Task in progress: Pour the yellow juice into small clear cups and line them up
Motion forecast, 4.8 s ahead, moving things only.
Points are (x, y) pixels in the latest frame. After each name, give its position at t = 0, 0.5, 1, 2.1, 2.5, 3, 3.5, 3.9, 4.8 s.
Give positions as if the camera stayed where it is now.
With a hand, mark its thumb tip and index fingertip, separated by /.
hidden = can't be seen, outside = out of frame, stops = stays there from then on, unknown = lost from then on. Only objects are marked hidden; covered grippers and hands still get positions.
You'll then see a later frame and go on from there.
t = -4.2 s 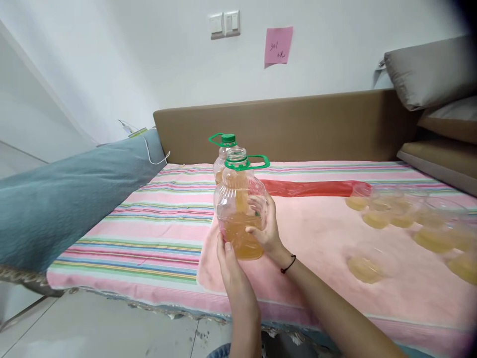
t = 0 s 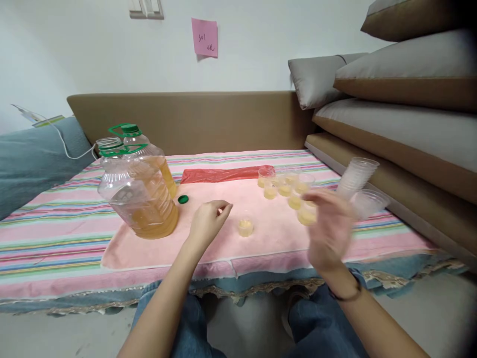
small clear plastic cup: (245, 226) (243, 224) (260, 211) (281, 198) stops
left hand: (229, 210)/(231, 215) (249, 234)/(239, 217) (266, 217)/(257, 205) (285, 202)/(277, 193) (283, 204)/(277, 193) (263, 223)/(262, 215) (268, 249)/(276, 249) (259, 256)/(270, 249) (262, 260)/(273, 253)

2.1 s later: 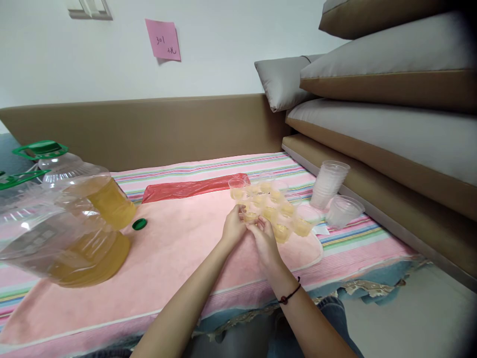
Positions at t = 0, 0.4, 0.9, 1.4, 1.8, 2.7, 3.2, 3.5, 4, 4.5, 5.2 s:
short stack of clear cups: (344, 212) (344, 212) (344, 212) (344, 212) (341, 209) (345, 211) (345, 212) (361, 206) (316, 212) (317, 216) (340, 192)
left hand: (257, 221)/(248, 209) (254, 223)/(248, 210) (227, 253)/(227, 242) (226, 296)/(238, 293) (217, 304)/(232, 292) (220, 310)/(236, 298) (221, 311)/(236, 297) (232, 306)/(249, 295) (324, 237)/(313, 194) (319, 236)/(317, 203) (347, 205)/(325, 172)
right hand: (248, 222)/(257, 214) (249, 222)/(255, 214) (273, 222)/(269, 217) (359, 213)/(380, 207) (336, 206)/(373, 196) (335, 206)/(387, 193) (335, 208)/(392, 194) (359, 202)/(436, 195) (342, 204)/(355, 188) (346, 205)/(352, 190) (471, 224)/outside

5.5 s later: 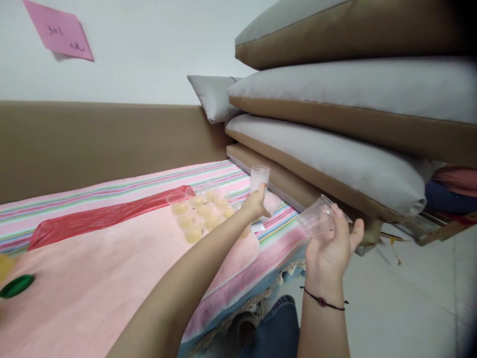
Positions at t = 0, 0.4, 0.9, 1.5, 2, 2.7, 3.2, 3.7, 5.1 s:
short stack of clear cups: (271, 203) (272, 205) (270, 210) (268, 217) stops
small clear plastic cup: (316, 217) (317, 219) (273, 214) (166, 252) (129, 298) (132, 305) stops
left hand: (271, 219)/(268, 188) (270, 223)/(270, 191) (275, 242)/(261, 200) (167, 273)/(154, 244) (122, 315)/(109, 287) outside unknown
right hand: (336, 211)/(361, 220) (339, 213)/(360, 220) (286, 208)/(313, 199) (161, 257)/(196, 210) (146, 290)/(159, 258) outside/(4, 354) outside outside outside/(189, 331)

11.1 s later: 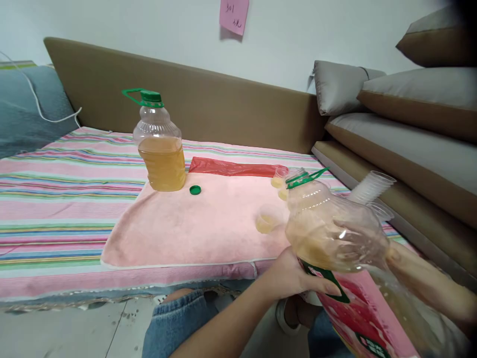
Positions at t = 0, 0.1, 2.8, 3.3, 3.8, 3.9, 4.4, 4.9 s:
open juice jug with green handle: (350, 264) (349, 268) (140, 170) stops
small clear plastic cup: (265, 221) (265, 221) (265, 221) (265, 221) (265, 220) (265, 222) (267, 219) (288, 212)
left hand: (351, 300)/(346, 251) (341, 307)/(338, 244) (260, 213)/(261, 205) (260, 208)/(259, 200) (264, 225)/(257, 213) (265, 226)/(257, 214) (272, 226)/(264, 217) (295, 217)/(287, 209)
right hand: (374, 246)/(339, 225) (385, 259)/(338, 223) unknown

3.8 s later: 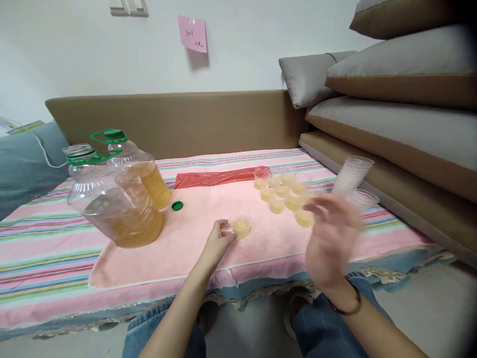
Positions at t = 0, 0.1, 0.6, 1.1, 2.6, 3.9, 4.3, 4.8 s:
short stack of clear cups: (364, 201) (364, 201) (364, 201) (364, 201) (364, 201) (382, 195) (378, 202) (367, 202)
small clear plastic cup: (241, 228) (242, 229) (243, 226) (263, 217) (287, 213) stops
small clear plastic cup: hidden hidden hidden hidden hidden (390, 193) (410, 190) (443, 189)
left hand: (235, 234)/(230, 223) (237, 235)/(231, 223) (245, 234)/(238, 225) (267, 221)/(259, 214) (282, 218)/(277, 208) (390, 206)/(376, 182) (384, 210)/(369, 184) (368, 208)/(356, 188)

